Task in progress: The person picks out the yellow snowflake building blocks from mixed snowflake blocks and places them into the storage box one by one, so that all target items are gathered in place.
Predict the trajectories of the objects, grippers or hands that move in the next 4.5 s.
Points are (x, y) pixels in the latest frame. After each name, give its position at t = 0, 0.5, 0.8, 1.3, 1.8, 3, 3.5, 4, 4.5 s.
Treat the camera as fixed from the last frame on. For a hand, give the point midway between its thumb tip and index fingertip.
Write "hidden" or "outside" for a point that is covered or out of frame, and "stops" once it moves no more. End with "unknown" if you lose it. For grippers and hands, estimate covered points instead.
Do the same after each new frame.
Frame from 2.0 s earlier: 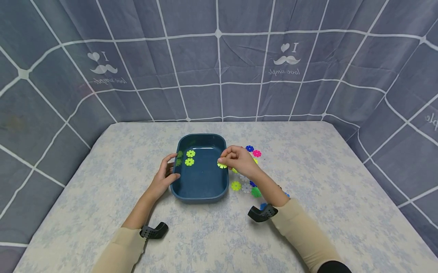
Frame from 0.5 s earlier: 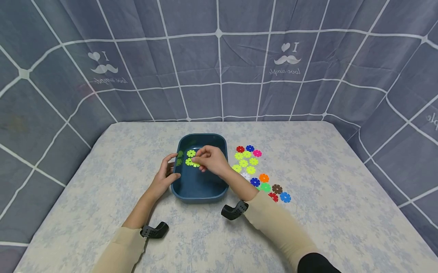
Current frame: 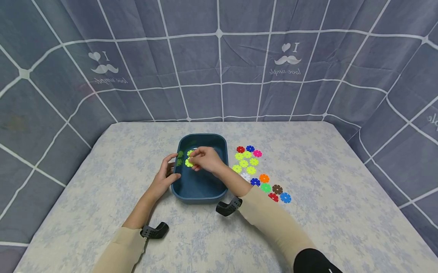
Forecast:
right hand: (186, 159) (185, 164) (186, 166) (188, 169) (188, 168) (189, 167) (188, 166) (189, 161) (196, 156)

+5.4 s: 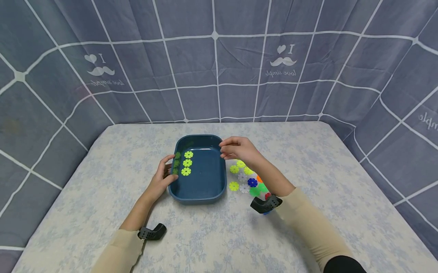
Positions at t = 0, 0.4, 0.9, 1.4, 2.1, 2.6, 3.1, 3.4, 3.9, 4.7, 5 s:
right hand: (218, 147) (229, 147) (242, 150) (252, 152) (253, 157) (251, 161) (250, 162) (251, 162) (253, 158) (251, 153) (248, 151)

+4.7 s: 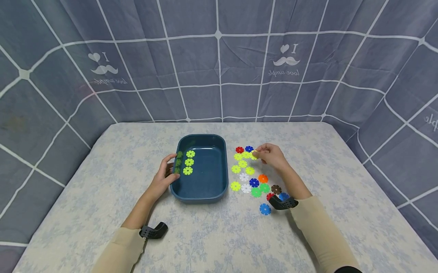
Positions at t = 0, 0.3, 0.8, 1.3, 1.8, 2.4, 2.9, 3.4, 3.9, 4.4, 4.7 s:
yellow snowflake block: (254, 155) (251, 154) (245, 153) (238, 154) (234, 155) (227, 159) (221, 163) (215, 166) (207, 167) (201, 170) (198, 171)
right hand: (253, 153) (250, 151) (245, 151) (239, 152) (233, 154) (226, 157) (220, 160) (212, 163) (206, 165) (199, 167) (196, 168)

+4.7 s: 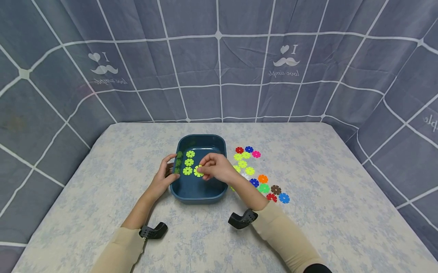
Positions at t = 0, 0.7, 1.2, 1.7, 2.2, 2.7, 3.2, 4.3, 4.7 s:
yellow snowflake block: (198, 171) (191, 174) (188, 175) (187, 176) stops
right hand: (196, 168) (189, 171) (186, 171) (184, 173) (182, 173) (184, 176) (183, 179) (183, 179) (184, 175)

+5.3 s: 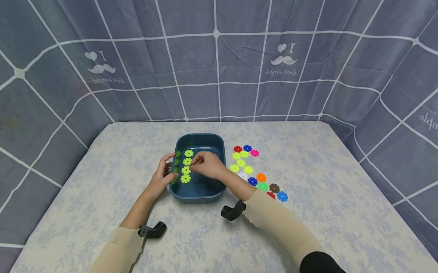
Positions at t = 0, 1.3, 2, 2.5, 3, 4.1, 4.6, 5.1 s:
right hand: (188, 168) (216, 156) (232, 154) (241, 155) (247, 157) (246, 168) stops

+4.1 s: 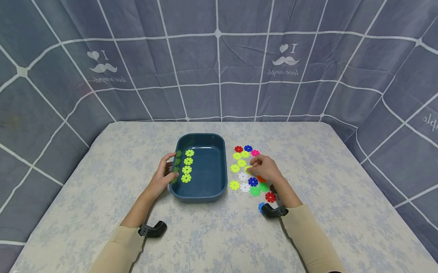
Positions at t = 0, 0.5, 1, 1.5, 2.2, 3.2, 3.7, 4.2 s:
yellow snowflake block: (249, 169) (249, 168) (250, 168) (251, 166) (247, 162) (236, 161) (230, 163) (223, 165)
right hand: (247, 168) (247, 170) (247, 167) (249, 164) (246, 159) (235, 159) (228, 161) (220, 163)

